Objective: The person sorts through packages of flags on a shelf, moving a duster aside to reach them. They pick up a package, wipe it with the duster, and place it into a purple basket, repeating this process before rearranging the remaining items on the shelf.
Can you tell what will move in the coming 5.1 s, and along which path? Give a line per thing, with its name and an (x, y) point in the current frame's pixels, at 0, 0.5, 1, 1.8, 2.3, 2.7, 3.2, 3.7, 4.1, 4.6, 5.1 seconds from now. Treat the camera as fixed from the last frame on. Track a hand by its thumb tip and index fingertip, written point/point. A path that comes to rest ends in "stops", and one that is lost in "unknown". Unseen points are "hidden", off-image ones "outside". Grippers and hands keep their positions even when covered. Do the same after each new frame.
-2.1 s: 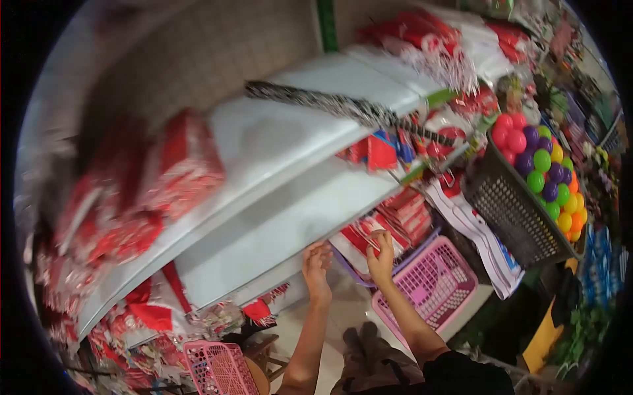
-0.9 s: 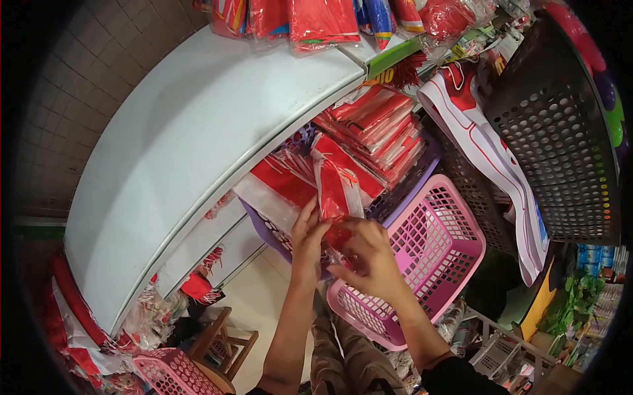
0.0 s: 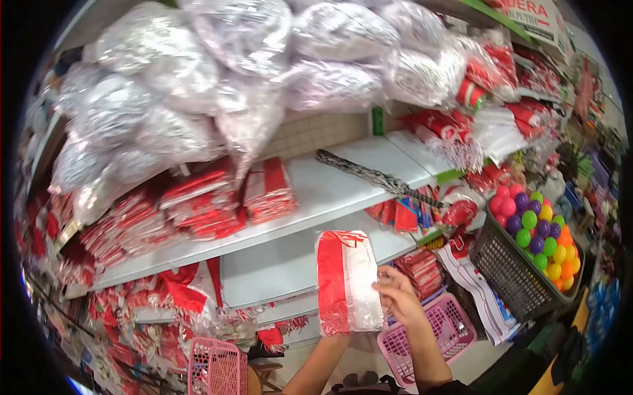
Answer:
black-and-white fluffy duster: (384, 181) (376, 180) (358, 235) (328, 274) (358, 235) (363, 241) (332, 257) (341, 251) (333, 308) (365, 174) (361, 179)
red-and-white flag package: (348, 281) hidden hidden hidden (323, 269) (333, 272) (305, 268) (306, 267) (305, 263) (295, 272) (275, 212)
right hand: (377, 285)/(374, 271) (381, 187)/(388, 178) (399, 255)/(412, 253) (386, 285)/(395, 273) (362, 276)/(368, 273) (349, 289)/(351, 269) (386, 282)/(393, 264) (397, 276)/(405, 262) (394, 298)/(398, 288) (380, 187)/(381, 173) (298, 244)/(294, 235)

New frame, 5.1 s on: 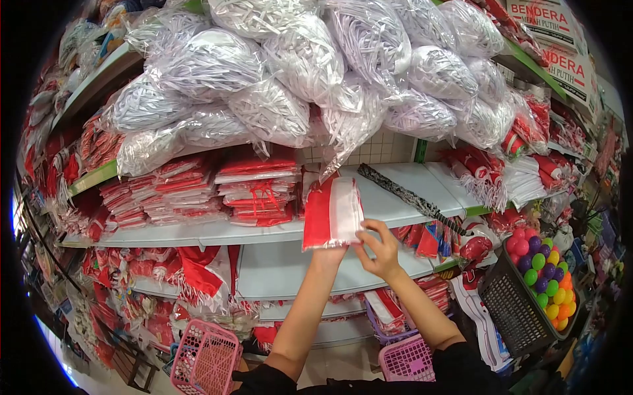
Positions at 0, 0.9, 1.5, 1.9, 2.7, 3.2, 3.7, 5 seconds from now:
black-and-white fluffy duster: (413, 200) (413, 200) (413, 200) (413, 200) (413, 200) (413, 200) (415, 199) (388, 321)
red-and-white flag package: (332, 212) (324, 179) stops
red-and-pinkish-white flag package: hidden hidden (412, 300) (410, 305) (407, 303) (398, 288) (354, 284) (351, 279)
left hand: (320, 204)/(334, 192) (324, 225)/(324, 216) (389, 310)/(391, 309) (390, 316)/(393, 315) (402, 309)/(406, 311) (379, 286)/(406, 285) (338, 280)/(370, 269) (330, 281)/(362, 267)
right hand: (359, 243)/(360, 234) (366, 222)/(371, 211) (414, 319)/(418, 315) (416, 321)/(424, 316) (419, 316)/(424, 312) (417, 306)/(420, 293) (414, 210)/(424, 198) (445, 312)/(446, 302)

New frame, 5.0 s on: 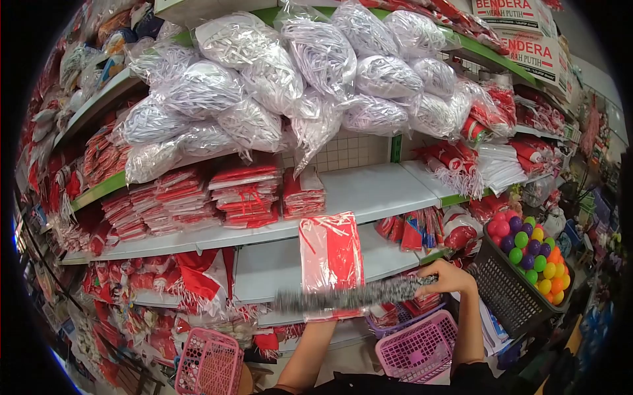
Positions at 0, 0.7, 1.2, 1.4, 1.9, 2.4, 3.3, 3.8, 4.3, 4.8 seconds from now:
black-and-white fluffy duster: (364, 294) (366, 265) (385, 231) (387, 229) (387, 233) (367, 248) (366, 283) (394, 188) stops
red-and-pinkish-white flag package: (331, 265) (330, 270) (343, 273) (355, 273) (347, 268) hidden hidden hidden (316, 199) (303, 180)
left hand: (310, 263)/(338, 250) (308, 264)/(337, 251) (327, 265)/(338, 249) (356, 272)/(334, 250) (309, 268)/(325, 260) unknown
right hand: (417, 284)/(419, 276) (412, 288)/(419, 280) (389, 271)/(396, 271) (374, 275)/(375, 270) (364, 278)/(371, 268) (403, 274)/(412, 270) (418, 272)/(419, 269) (398, 192)/(405, 184) (344, 216)/(340, 202) (320, 190)/(319, 179)

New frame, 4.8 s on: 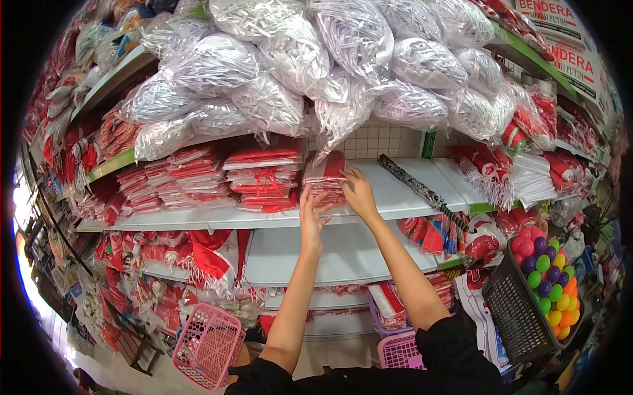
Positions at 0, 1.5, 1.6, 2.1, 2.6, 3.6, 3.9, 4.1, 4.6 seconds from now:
black-and-white fluffy duster: (424, 192) (424, 192) (424, 192) (424, 192) (424, 192) (418, 239) (397, 289) (403, 251) (391, 257)
red-and-white flag package: hidden (390, 303) (393, 304) (402, 292) (381, 259) (353, 264) (354, 266) (351, 271) (342, 268)
left hand: (311, 196)/(312, 185) (385, 309)/(379, 303) (388, 309)/(384, 303) (381, 290)/(393, 291) (353, 253)/(374, 245) (332, 254)/(365, 244) (330, 256)/(366, 247) (325, 257)/(362, 248) (315, 257)/(353, 247)
right hand: (343, 181)/(343, 169) (399, 314)/(399, 314) (401, 318)/(402, 317) (410, 310)/(418, 303) (415, 258)/(414, 257) (449, 280)/(452, 264) (445, 297)/(444, 280) (444, 284)/(445, 270) (437, 286)/(436, 276)

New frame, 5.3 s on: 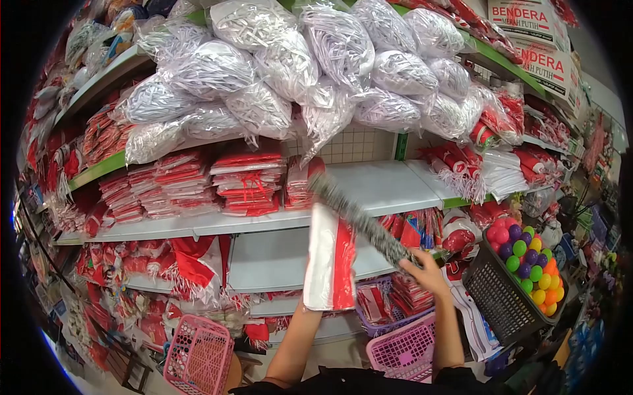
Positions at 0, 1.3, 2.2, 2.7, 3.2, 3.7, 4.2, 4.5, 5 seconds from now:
black-and-white fluffy duster: (370, 227) (372, 257) (414, 188) (387, 189) stops
red-and-white flag package: (330, 257) (335, 247) (326, 242) (322, 207) (307, 173) stops
left hand: (314, 249)/(346, 245) (293, 244)/(316, 230) (293, 233)/(316, 219) (294, 193)/(314, 182) (294, 195)/(289, 190) (311, 208)/(306, 197) (365, 302)/(367, 300) (369, 314)/(372, 314) (373, 306)/(373, 305)
right hand: (400, 263)/(402, 254) (416, 280)/(416, 266) (421, 207)/(427, 196) (360, 222)/(361, 211) (325, 181)/(325, 175) (347, 198)/(351, 190) (387, 309)/(389, 305) (387, 312)/(390, 309) (376, 315)/(381, 311)

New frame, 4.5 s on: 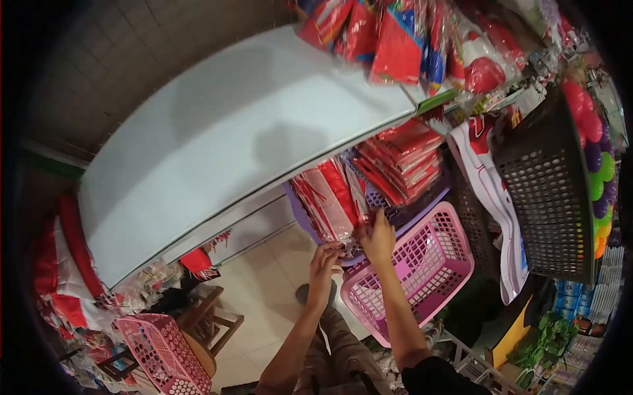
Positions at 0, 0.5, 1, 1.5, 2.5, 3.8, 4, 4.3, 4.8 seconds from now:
red-and-white flag package: (329, 200) (349, 223) (334, 292) outside hidden hidden hidden hidden hidden
left hand: (334, 252)/(339, 244) (337, 231)/(335, 215) (286, 353)/(329, 313) unknown
right hand: (365, 225)/(371, 216) (352, 267)/(361, 251) (391, 358)/(393, 342) unknown

